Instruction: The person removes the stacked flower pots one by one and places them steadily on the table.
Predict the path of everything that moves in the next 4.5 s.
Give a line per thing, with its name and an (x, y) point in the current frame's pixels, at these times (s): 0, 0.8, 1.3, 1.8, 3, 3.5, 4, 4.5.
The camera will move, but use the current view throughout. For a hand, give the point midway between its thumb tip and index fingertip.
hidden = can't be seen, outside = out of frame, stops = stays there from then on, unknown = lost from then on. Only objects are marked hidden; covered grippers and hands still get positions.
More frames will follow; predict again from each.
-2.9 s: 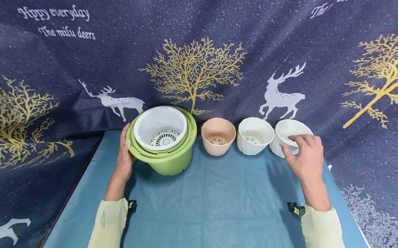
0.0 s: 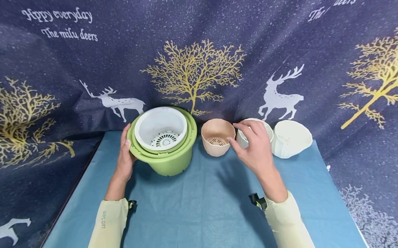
right hand: (231, 131) (217, 135) (206, 137) (196, 139) (178, 145) (170, 147) (164, 147) (164, 150)

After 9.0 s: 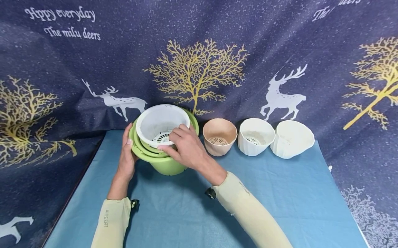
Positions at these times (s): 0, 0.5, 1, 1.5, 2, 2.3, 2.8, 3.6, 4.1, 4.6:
round white plastic flower pot: (163, 127) (162, 125) (163, 123) (163, 120) (164, 117) (165, 116) (168, 115) (184, 122) (197, 129) (207, 134)
right hand: (166, 147) (166, 145) (166, 143) (168, 141) (169, 141) (171, 143) (173, 145) (189, 157) (201, 165) (211, 172)

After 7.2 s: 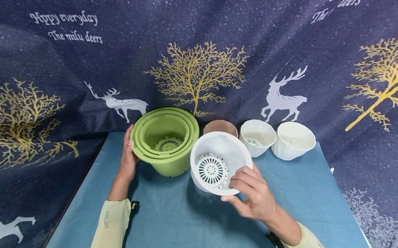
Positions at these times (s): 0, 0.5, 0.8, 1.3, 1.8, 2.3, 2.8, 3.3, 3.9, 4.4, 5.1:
round white plastic flower pot: (221, 164) (219, 167) (218, 168) (216, 172) (215, 173) (214, 173) stops
right hand: (225, 194) (222, 195) (221, 196) (218, 197) (217, 197) (216, 199) (216, 199) (215, 198) (212, 195) (213, 188) (211, 181)

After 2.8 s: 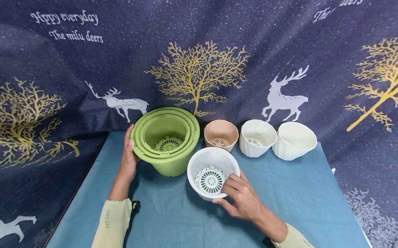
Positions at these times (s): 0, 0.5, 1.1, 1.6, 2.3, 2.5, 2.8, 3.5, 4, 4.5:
right hand: (216, 199) (216, 198) (213, 195) (213, 188) (212, 181) (211, 180) (209, 179) (203, 172) (198, 166) (191, 159)

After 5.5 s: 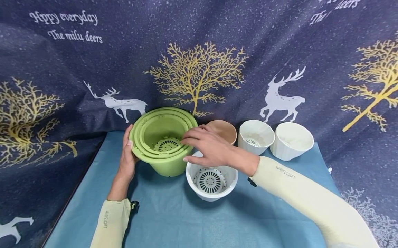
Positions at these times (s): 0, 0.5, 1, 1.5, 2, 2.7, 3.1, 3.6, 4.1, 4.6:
right hand: (181, 152) (176, 154) (173, 155) (171, 155) (170, 155) (171, 156) (173, 157) (175, 160) stops

